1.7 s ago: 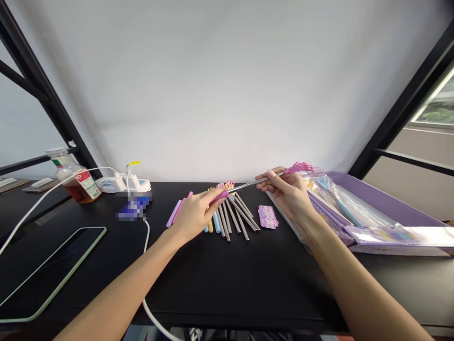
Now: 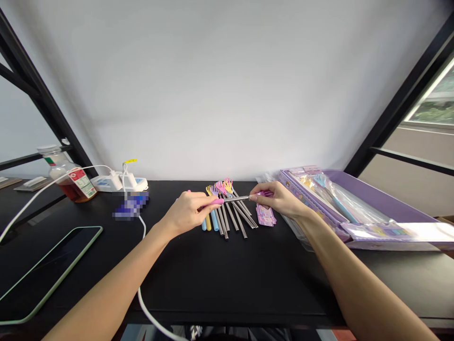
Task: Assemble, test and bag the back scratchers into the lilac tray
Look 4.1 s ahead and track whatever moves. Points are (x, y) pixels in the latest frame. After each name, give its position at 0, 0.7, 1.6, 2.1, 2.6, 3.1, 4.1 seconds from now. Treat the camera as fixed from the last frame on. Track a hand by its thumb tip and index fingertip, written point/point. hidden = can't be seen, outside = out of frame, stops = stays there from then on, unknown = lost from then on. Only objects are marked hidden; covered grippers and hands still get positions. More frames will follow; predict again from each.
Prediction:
pink telescopic back scratcher: (238, 198) (232, 199) (232, 197) (233, 204) (229, 207) (230, 199) (236, 180)
left hand: (219, 205)/(222, 205) (224, 203)/(218, 214) (217, 201)/(222, 195) (219, 206)/(223, 203) (223, 207)/(221, 214) (219, 205)/(220, 201) (203, 190)/(207, 188)
right hand: (248, 198)/(252, 202) (243, 197)/(246, 200) (242, 198)/(243, 202) (244, 208)/(253, 221) (238, 210)/(253, 221) (242, 202)/(241, 199) (279, 161)/(280, 169)

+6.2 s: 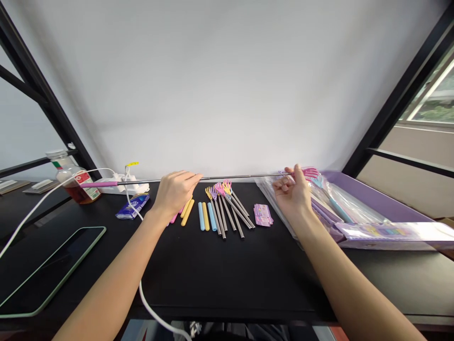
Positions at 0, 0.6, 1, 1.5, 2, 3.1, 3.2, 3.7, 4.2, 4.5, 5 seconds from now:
pink telescopic back scratcher: (209, 178) (216, 180) (200, 185) (219, 187) (236, 188) (261, 183) (259, 181) (227, 183) (215, 181) (226, 181) (233, 183)
left hand: (196, 179)/(203, 180) (187, 181)/(194, 176) (205, 185)/(210, 180) (215, 189)/(209, 194) (220, 194)/(213, 197) (216, 187)/(216, 187) (209, 186)/(211, 186) (211, 185)/(221, 180) (199, 182)/(211, 181) (196, 182)/(197, 179) (213, 187)/(206, 190)
right hand: (303, 158)/(287, 170) (313, 166)/(313, 174) (269, 165)/(262, 174) (264, 170)/(252, 173) (262, 170)/(249, 177) (248, 173)/(245, 182) (260, 167)/(256, 178) (271, 164)/(262, 179) (290, 162)/(284, 177) (323, 161)/(311, 178) (288, 160)/(278, 182)

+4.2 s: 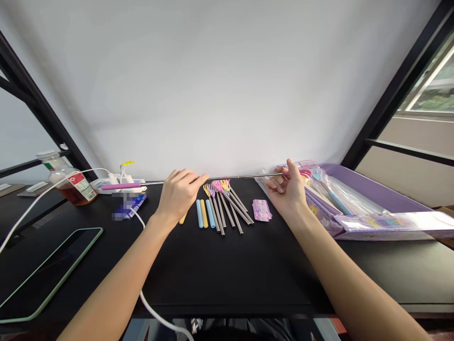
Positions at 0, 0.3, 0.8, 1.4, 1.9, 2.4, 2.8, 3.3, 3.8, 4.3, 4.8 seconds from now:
pink telescopic back scratcher: (212, 178) (224, 177) (231, 180) (231, 179) (229, 186) (238, 174) (224, 181) (223, 174) (204, 180) (232, 179) (234, 183)
left hand: (196, 180)/(207, 179) (193, 179)/(193, 176) (210, 184)/(203, 188) (208, 184)/(202, 188) (220, 191)/(217, 186) (179, 178)/(182, 178) (207, 184)/(210, 185) (181, 177)/(186, 179) (199, 181)/(203, 184) (207, 187)/(201, 190) (225, 190)/(223, 187)
right hand: (288, 156)/(282, 172) (321, 154)/(309, 172) (285, 154)/(275, 177) (255, 167)/(248, 181) (247, 172)/(248, 183) (298, 157)/(299, 168) (261, 163)/(256, 173) (318, 162)/(305, 169) (256, 171)/(249, 175) (258, 169)/(251, 173) (253, 169)/(252, 182)

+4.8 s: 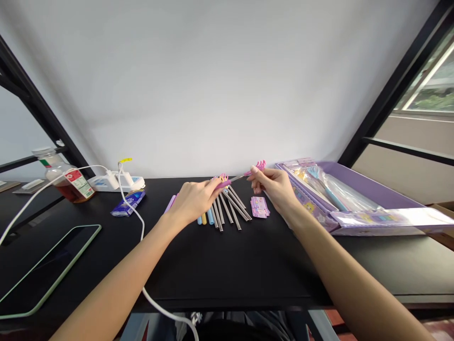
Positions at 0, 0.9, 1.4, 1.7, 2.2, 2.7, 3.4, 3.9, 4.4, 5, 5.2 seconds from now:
pink telescopic back scratcher: (233, 180) (233, 180) (226, 166) (227, 176) (223, 175) (234, 174) (231, 181) (237, 193) (241, 189) (236, 189) (234, 190)
clear plastic sleeve bag: hidden (294, 192) (239, 185) (219, 184) (220, 183) (225, 182) (197, 186) (185, 181) (182, 183) (178, 183) (175, 182)
left hand: (223, 187)/(221, 183) (222, 189)/(221, 190) (227, 174)/(230, 186) (229, 180)/(233, 187) (226, 180)/(225, 177) (233, 183)/(233, 178) (203, 175)/(203, 173) (206, 176)/(204, 171) (206, 174)/(199, 163) (203, 173)/(201, 167) (199, 172)/(199, 167)
right hand: (251, 166)/(250, 179) (288, 180)/(283, 176) (235, 193)/(227, 193) (235, 193)/(226, 193) (216, 206)/(222, 208) (220, 198)/(219, 202) (244, 184)/(244, 194) (247, 188)/(247, 199) (249, 189)/(251, 195) (244, 188)/(244, 193) (242, 190)/(242, 197)

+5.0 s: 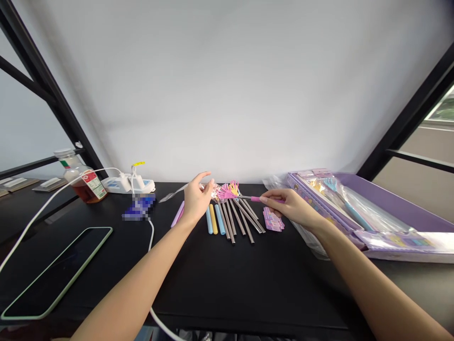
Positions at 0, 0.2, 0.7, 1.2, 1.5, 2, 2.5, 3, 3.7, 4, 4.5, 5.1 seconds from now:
pink telescopic back scratcher: (250, 198) (248, 200) (250, 197) (253, 197) (245, 193) (235, 190) (227, 185) (229, 187) (219, 187) (218, 184) (209, 182) (227, 190)
clear plastic sleeve bag: (190, 189) (187, 188) (193, 187) (189, 191) (209, 185) (204, 175) (196, 170) (199, 176) (210, 177) (213, 178) (211, 181) (226, 188)
left hand: (217, 180)/(214, 173) (213, 179)/(212, 173) (217, 181)/(218, 177) (222, 184)/(223, 181) (230, 185)/(225, 171) (247, 204)/(254, 184) (236, 195)/(243, 183) (235, 185)/(235, 176) (227, 181)/(229, 174) (242, 192)/(246, 186) (231, 185)/(231, 175) (253, 211)/(246, 198)
right hand: (260, 198)/(258, 203) (258, 201)/(255, 206) (258, 198)/(257, 201) (264, 198)/(261, 199) (254, 195)/(256, 200) (252, 196)/(258, 192) (251, 194)/(243, 197) (255, 193)/(255, 194) (250, 210)/(246, 208) (247, 208)/(252, 211) (261, 204)/(256, 195) (252, 205)/(258, 197)

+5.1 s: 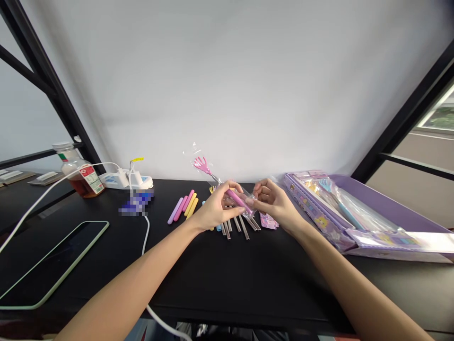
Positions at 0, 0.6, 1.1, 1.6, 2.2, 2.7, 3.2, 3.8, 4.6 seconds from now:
pink telescopic back scratcher: (223, 188) (231, 213) (242, 245) (243, 246) (244, 247) (244, 247) (246, 248) (250, 258) (252, 263)
clear plastic sleeve bag: (222, 186) (232, 214) (246, 252) (247, 252) (248, 252) (247, 252) (249, 253) (253, 263) (255, 269)
small purple label card: hidden hidden (268, 214) (268, 214) (267, 209) (256, 206) (237, 195) (236, 198) (234, 202)
left hand: (248, 208)/(242, 195) (226, 186)/(222, 177) (240, 218)/(241, 200) (223, 197)/(230, 190) (226, 192)/(226, 191) (229, 190)/(227, 191) (233, 191)/(232, 190) (234, 192)/(236, 191) (235, 190)/(236, 190)
right hand: (248, 202)/(254, 194) (255, 236)/(267, 239) (264, 205)/(272, 205) (264, 208)/(270, 205) (265, 205)/(269, 200) (246, 203)/(238, 203) (254, 198)/(240, 198) (253, 199)/(240, 200) (246, 204)/(233, 198)

